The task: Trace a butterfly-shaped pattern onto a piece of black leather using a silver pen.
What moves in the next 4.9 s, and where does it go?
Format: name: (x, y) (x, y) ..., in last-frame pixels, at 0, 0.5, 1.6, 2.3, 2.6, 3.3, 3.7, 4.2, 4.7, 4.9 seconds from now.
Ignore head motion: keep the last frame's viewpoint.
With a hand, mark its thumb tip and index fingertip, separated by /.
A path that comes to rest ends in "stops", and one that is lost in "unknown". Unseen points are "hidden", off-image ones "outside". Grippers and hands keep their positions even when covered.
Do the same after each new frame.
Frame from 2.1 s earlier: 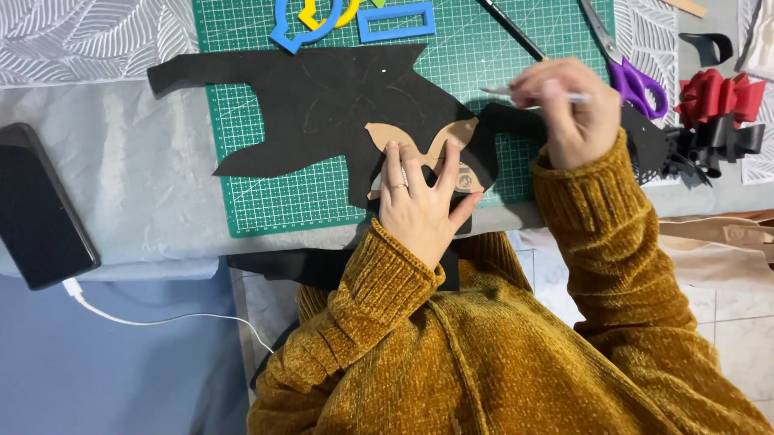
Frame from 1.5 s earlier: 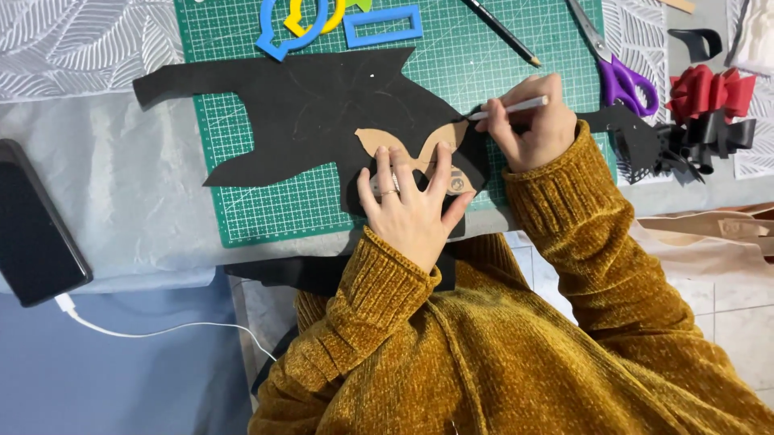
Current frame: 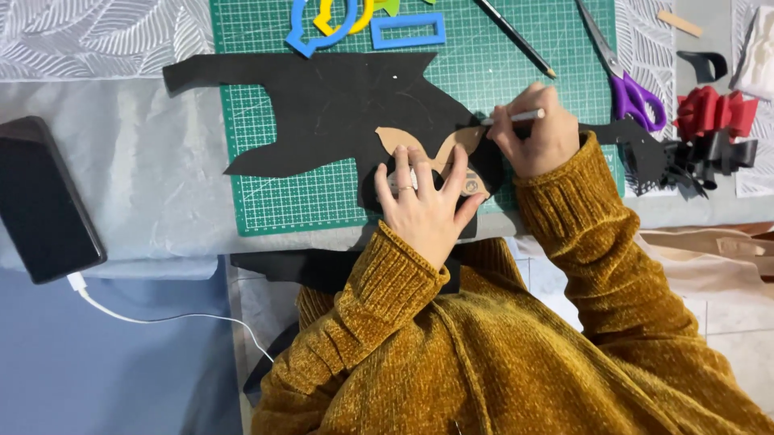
silver pen: (512, 117) (510, 114) (513, 105) (506, 130) (503, 136) (551, 116) (523, 105) (471, 133) (452, 135) (460, 146)
left hand: (486, 186)/(458, 142) (487, 192)/(459, 142) (485, 186)/(457, 142) (494, 204)/(458, 147) (483, 214)/(455, 166) (490, 191)/(457, 149) (490, 194)/(459, 147) (485, 195)/(455, 158) stops
right hand: (494, 104)/(518, 106) (493, 101)/(512, 107) (494, 98)/(519, 96) (493, 138)/(486, 131) (487, 137)/(483, 132) (516, 114)/(509, 95) (498, 95)/(529, 89) (446, 137)/(465, 127) (427, 142)/(444, 135) (438, 154)/(452, 145)

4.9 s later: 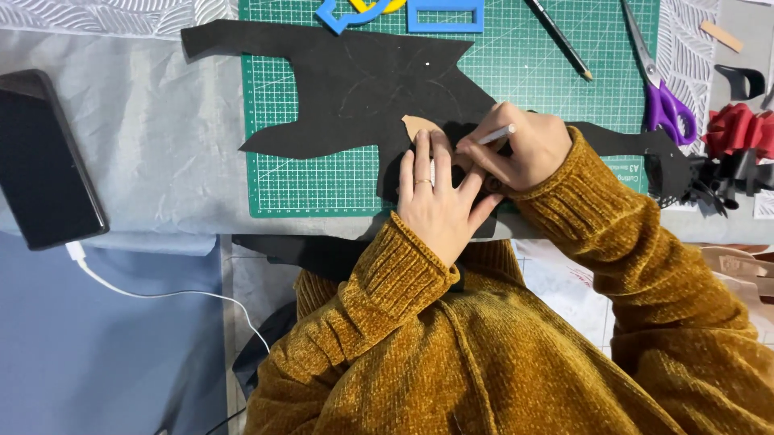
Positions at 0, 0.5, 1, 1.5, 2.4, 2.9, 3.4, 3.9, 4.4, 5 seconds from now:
silver pen: (487, 138) (477, 119) (437, 95) (441, 98) (436, 102) (438, 109) (435, 118) (436, 122) (584, 84) (469, 131)
left hand: (503, 191)/(477, 156) (501, 193)/(479, 153) (497, 192)/(477, 156) (497, 193)/(477, 160) (498, 194)/(480, 158) (500, 193)/(480, 162) (503, 197)/(482, 163) (499, 196)/(479, 158) (475, 180)/(459, 122) (428, 180)/(424, 131)
right hand: (464, 144)/(479, 136) (454, 129)/(471, 120) (416, 105)/(436, 91) (415, 102)/(438, 91) (412, 110)/(434, 98) (414, 115)/(432, 110) (412, 126)/(429, 122) (414, 132)/(437, 122) (560, 76)/(583, 67) (447, 132)/(469, 122)

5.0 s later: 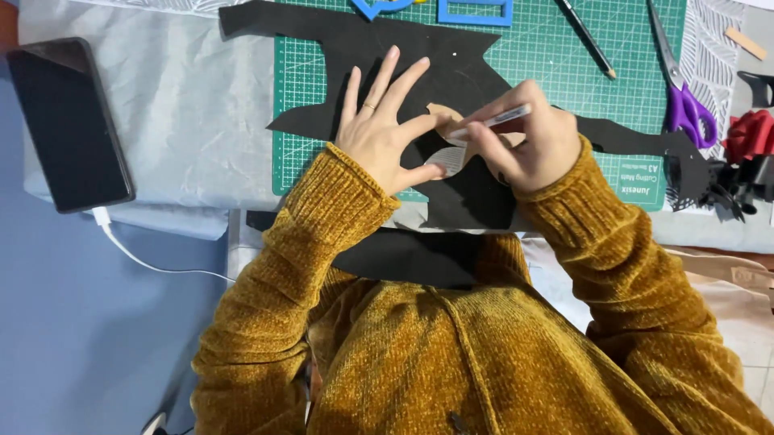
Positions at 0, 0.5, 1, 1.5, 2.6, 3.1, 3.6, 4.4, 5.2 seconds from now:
silver pen: (491, 121) (484, 142) (474, 140) (482, 134) (456, 149) (503, 140) (494, 143) (489, 124) (451, 143)
left hand: (442, 172)/(441, 122) (442, 169)/(442, 121) (443, 167)/(436, 128) (445, 169)/(440, 121) (455, 164)/(450, 117) (448, 166)/(450, 118) (494, 215)/(458, 167) (479, 209)/(460, 166) (477, 212)/(467, 170)
right hand: (468, 122)/(491, 112) (459, 142)/(478, 138) (452, 135)/(470, 138) (460, 139)/(480, 130) (438, 155)/(459, 142) (495, 149)/(474, 143) (479, 155)/(465, 145) (463, 125)/(487, 114) (429, 155)/(444, 140)

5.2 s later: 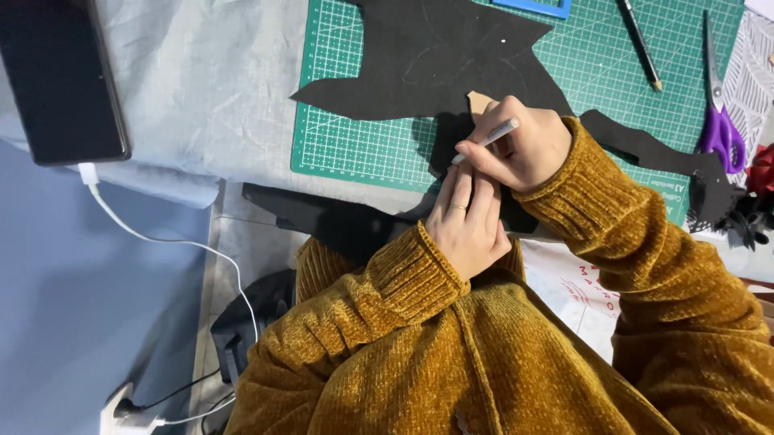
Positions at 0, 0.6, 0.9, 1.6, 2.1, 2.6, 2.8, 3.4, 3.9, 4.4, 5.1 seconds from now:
silver pen: (486, 140) (490, 147) (490, 152) (520, 129) (563, 157) (498, 170) (500, 173) (505, 167) (512, 171) (529, 155) (552, 140)
left hand: (503, 214)/(497, 169) (500, 215)/(494, 175) (497, 214)/(494, 174) (497, 199)/(496, 171) (479, 157)/(477, 151) (470, 156)/(463, 153) (471, 158)/(469, 153) (469, 162)/(470, 154) (467, 165)/(474, 155) stops
right hand: (461, 150)/(479, 136) (457, 156)/(476, 143) (461, 158)/(480, 148) (493, 134)/(509, 124) (553, 149)/(583, 137) (474, 166)/(506, 161) (477, 164)/(504, 163) (482, 161)/(509, 162) (489, 167)/(517, 164) (505, 150)/(536, 145) (527, 133)/(557, 132)

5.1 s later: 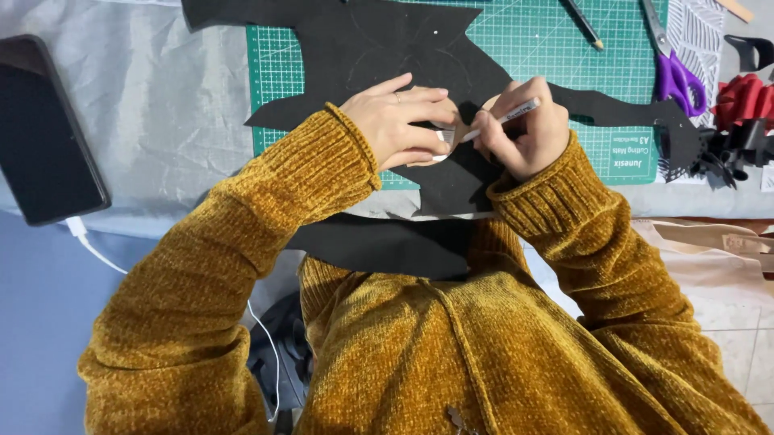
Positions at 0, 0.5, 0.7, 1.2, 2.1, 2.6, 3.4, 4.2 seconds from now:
silver pen: (501, 120) (480, 150) (476, 154) (505, 121) (534, 112) (505, 127) (500, 133) (543, 149)
left hand: (430, 160)/(436, 149) (425, 159)/(438, 147) (424, 157)/(437, 146) (432, 160)/(437, 149) (509, 219)/(486, 147) (511, 214)/(488, 150) (506, 208)/(487, 151) (498, 183)/(484, 148)
right hand: (477, 116)/(504, 111) (458, 149)/(483, 139) (454, 149)/(477, 144) (486, 110)/(508, 110) (517, 114)/(544, 104) (482, 129)/(503, 122) (477, 130)/(497, 127) (526, 146)/(519, 140)

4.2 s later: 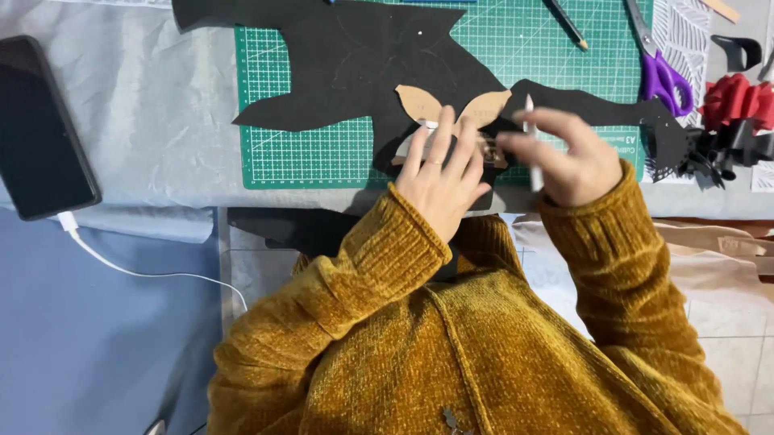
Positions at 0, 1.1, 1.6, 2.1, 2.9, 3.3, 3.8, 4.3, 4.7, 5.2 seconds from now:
silver pen: (532, 143) (506, 160) (531, 170) (518, 168) (544, 165) (548, 163) (550, 161) (588, 128) (558, 160) (539, 151)
left hand: (488, 178)/(473, 142) (472, 139)/(481, 137) (481, 152)/(483, 144) (480, 152)/(481, 143) (482, 154)/(481, 146) (479, 153)/(480, 148) (480, 153)/(479, 150) (474, 198)/(492, 154) (484, 196)/(496, 155) (481, 194)/(498, 158)
right hand: (516, 139)/(508, 134) (477, 151)/(506, 149) (503, 160)/(531, 158) (493, 159)/(519, 156) (523, 158)/(551, 156) (529, 153)/(555, 150) (532, 151)/(559, 150) (565, 130)/(591, 115) (535, 154)/(560, 153) (512, 145)/(536, 144)

